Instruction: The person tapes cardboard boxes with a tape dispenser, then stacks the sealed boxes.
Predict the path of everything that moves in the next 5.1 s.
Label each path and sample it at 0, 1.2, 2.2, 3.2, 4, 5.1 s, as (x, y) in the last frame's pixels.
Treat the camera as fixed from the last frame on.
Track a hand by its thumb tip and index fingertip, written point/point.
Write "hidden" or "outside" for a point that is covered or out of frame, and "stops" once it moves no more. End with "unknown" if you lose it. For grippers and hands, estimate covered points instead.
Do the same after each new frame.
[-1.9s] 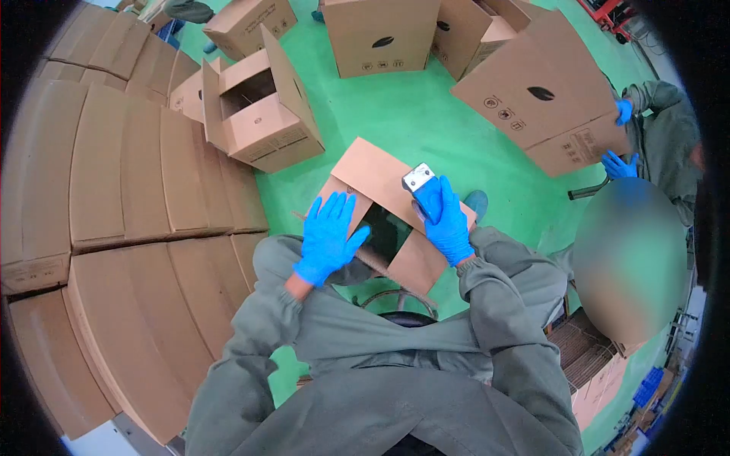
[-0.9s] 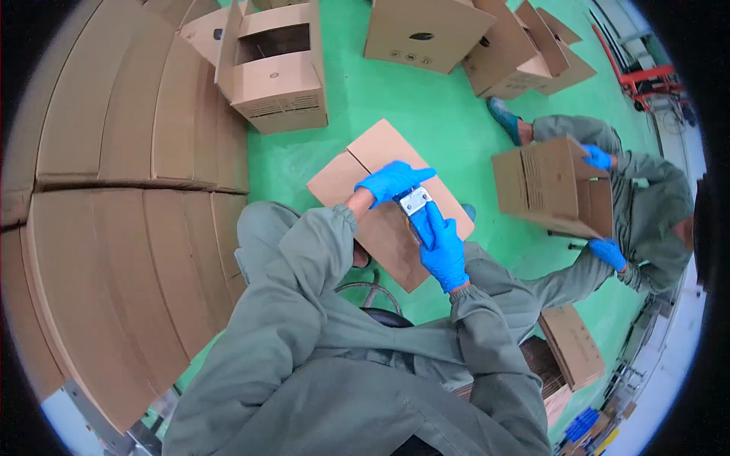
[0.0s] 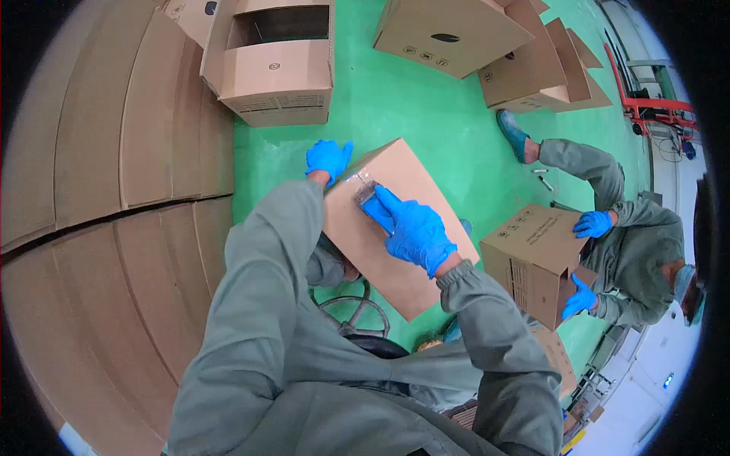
blue tape dispenser with tape roll: (378, 206) (420, 266) (498, 328) (514, 366) (536, 327) (564, 252)
brown cardboard box: (399, 228) (359, 197) (463, 220) hidden hidden hidden
brown cardboard box: (447, 32) (447, 32) (447, 32) (447, 32) (447, 32) (399, 230)
left hand: (355, 151)/(331, 151) (363, 117)/(331, 130) (504, 416)/(433, 393) unknown
right hand: (393, 228)/(382, 195) (418, 278)/(418, 255) (491, 354)/(493, 323) (505, 383)/(503, 363) (528, 344)/(535, 318) (553, 262)/(592, 249)

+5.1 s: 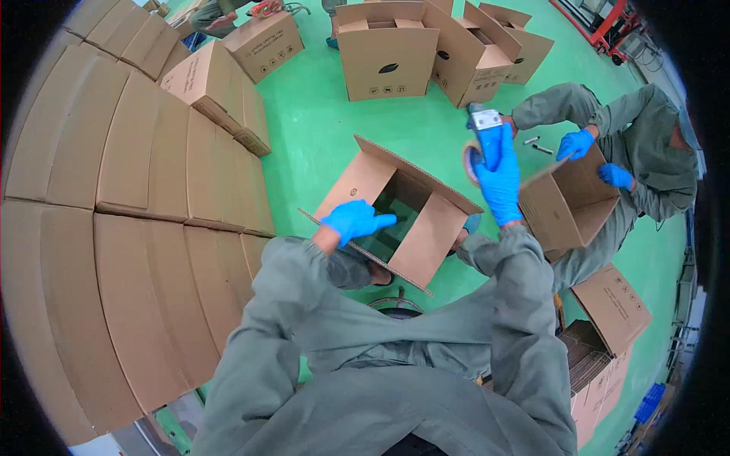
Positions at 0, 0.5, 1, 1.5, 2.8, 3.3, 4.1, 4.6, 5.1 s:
blue tape dispenser with tape roll: (484, 142) (422, 199) (407, 210) (403, 209) (409, 221) (434, 249) (446, 252) (500, 242) (489, 294)
brown cardboard box: (395, 217) (387, 219) (392, 216) (386, 214) (397, 223) (376, 213) (391, 211) (372, 67) hidden
left hand: (387, 221)/(366, 227) (376, 201)/(364, 175) (389, 179)/(379, 158) (405, 172)/(393, 195) (362, 169)/(347, 185) (339, 150)/(324, 167) (356, 189)/(338, 184) unknown
right hand: (481, 155)/(510, 126) (426, 220)/(434, 186) (417, 234)/(414, 202) (415, 230)/(409, 195) (416, 231)/(408, 220) (442, 261)/(432, 239) (454, 261)/(445, 248) (499, 285)/(504, 229) (501, 304)/(485, 264)

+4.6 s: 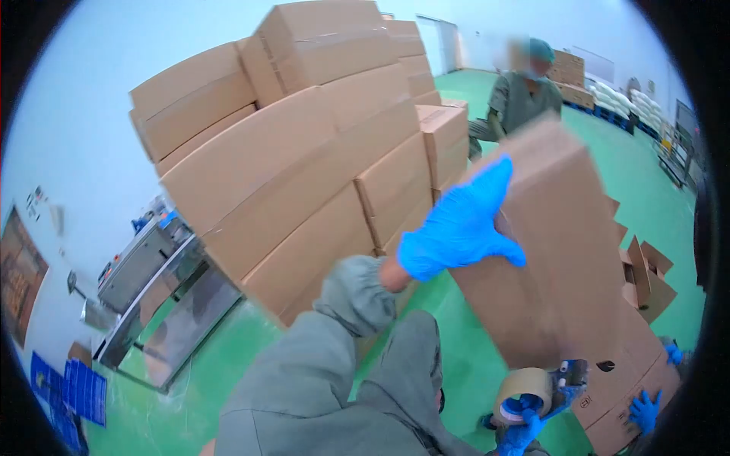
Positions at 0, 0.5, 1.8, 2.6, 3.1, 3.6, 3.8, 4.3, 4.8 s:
blue tape dispenser with tape roll: (541, 393) (512, 419) (548, 441) (559, 377) (514, 356) (513, 356) (501, 360) (498, 355) (482, 318)
brown cardboard box: (545, 251) (225, 63) hidden hidden hidden hidden hidden hidden hidden
brown cardboard box: (515, 276) (515, 276) (515, 276) (488, 349) (481, 351) (487, 356) (489, 353) (486, 348) (483, 362)
left hand: (517, 260)/(503, 162) (116, 125)/(54, 162) (531, 267)/(533, 246) (464, 380)/(462, 377) (484, 340)/(475, 336) (502, 338)/(509, 321) (504, 335)/(510, 317) (514, 339)/(500, 345) (479, 308)/(471, 308)
right hand: (522, 417)/(548, 391) (516, 424)/(523, 401) (541, 450)/(552, 439) (557, 382)/(585, 368) (509, 367)/(529, 350) (506, 373)/(524, 351) (496, 376)/(511, 354) (495, 373)/(509, 349) (485, 331)/(488, 313)

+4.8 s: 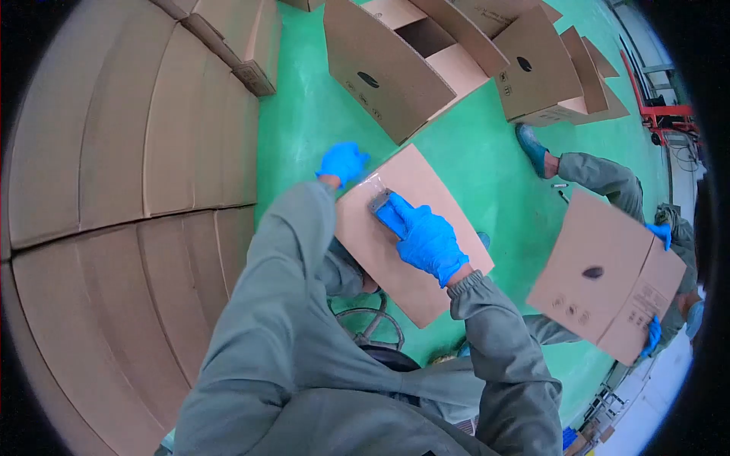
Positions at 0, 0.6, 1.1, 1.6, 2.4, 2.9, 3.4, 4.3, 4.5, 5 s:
blue tape dispenser with tape roll: (389, 212) (399, 220) (465, 303) (443, 285) (453, 285) (543, 401) (527, 394) (520, 388) (532, 379) (546, 388)
brown cardboard box: (411, 234) (410, 239) (411, 227) (395, 214) (422, 223) (552, 268) (321, 268) (286, 129) (287, 128) (292, 129)
brown cardboard box: (605, 276) (605, 276) (605, 276) (605, 276) (605, 276) (605, 276) (605, 276) (605, 276) (605, 276) (560, 212)
left hand: (369, 157)/(355, 157) (404, 172)/(377, 185) (415, 162)/(380, 168) (401, 139)/(364, 142) (413, 166)/(381, 179) outside (333, 400)/(300, 384) (304, 199)/(295, 162) (320, 187)/(295, 146) (523, 215)/(522, 211)
right hand: (405, 239)/(396, 197) (404, 240)/(396, 212) (476, 327)/(472, 293) (442, 294)/(446, 272) (457, 302)/(454, 279) (526, 425)/(576, 383) (520, 418)/(563, 372) (515, 404)/(541, 376) (524, 395)/(533, 377) (541, 400)/(569, 381)

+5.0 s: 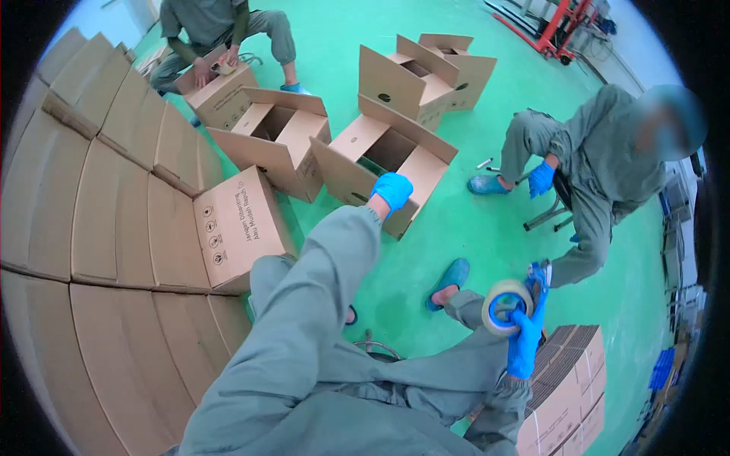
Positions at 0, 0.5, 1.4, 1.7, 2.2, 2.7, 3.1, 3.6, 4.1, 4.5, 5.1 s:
blue tape dispenser with tape roll: (514, 302) (504, 210) (424, 268) (413, 265) (391, 244) (363, 218) (367, 225) (446, 290) (431, 285) (450, 278) (507, 267)
brown cardboard box: (383, 165) (392, 271) (391, 264) (391, 260) (390, 257) (401, 264) (396, 253) (390, 238) (387, 234) (395, 238) (333, 271)
left hand: (398, 194)/(399, 193) (412, 339)/(415, 310) (393, 238)/(388, 215) (415, 227)/(402, 223) (364, 196)/(356, 210) (348, 217)/(339, 228) (364, 204)/(355, 224) (362, 185)/(345, 202) (354, 181)/(337, 198) (359, 187)/(347, 206) (240, 184)/(249, 171)
right hand: (516, 314)/(538, 280) (498, 221)/(521, 211) (426, 289)/(433, 257) (421, 286)/(421, 256) (408, 266)/(399, 232) (378, 229)/(365, 210) (379, 238)/(367, 225) (458, 307)/(449, 283) (436, 287)/(429, 277) (456, 291)/(451, 276) (481, 283)/(483, 261)

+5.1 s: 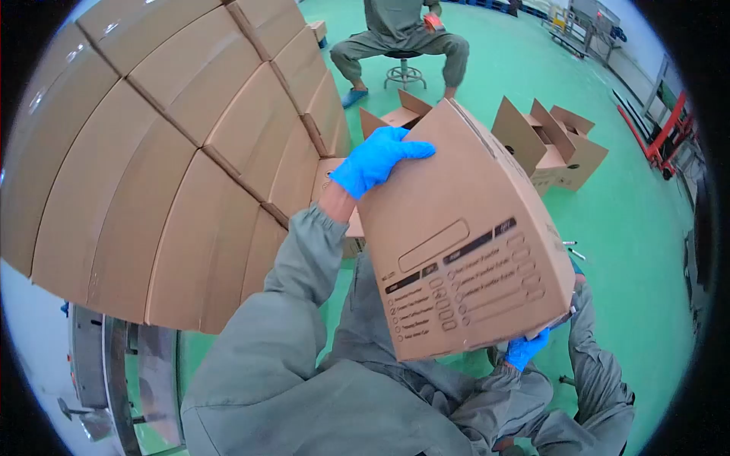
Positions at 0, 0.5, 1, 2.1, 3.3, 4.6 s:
blue tape dispenser with tape roll: (555, 319) (511, 309) (514, 323) (543, 352) (553, 372) (500, 280)
brown cardboard box: (462, 234) (349, 147) (339, 167) (350, 166) stops
brown cardboard box: (397, 115) (397, 115) (397, 115) (397, 115) (501, 203) (495, 251)
left hand: (431, 150)/(430, 147) (293, 172)/(283, 163) (293, 178)/(288, 177) (364, 204)/(362, 168) (476, 268)/(473, 261) (458, 268)/(458, 244)
right hand: (531, 323)/(539, 308) (505, 325)/(508, 311) (510, 335)/(511, 321) (540, 364)/(544, 348) (548, 384)/(541, 383) (490, 291)/(511, 284)

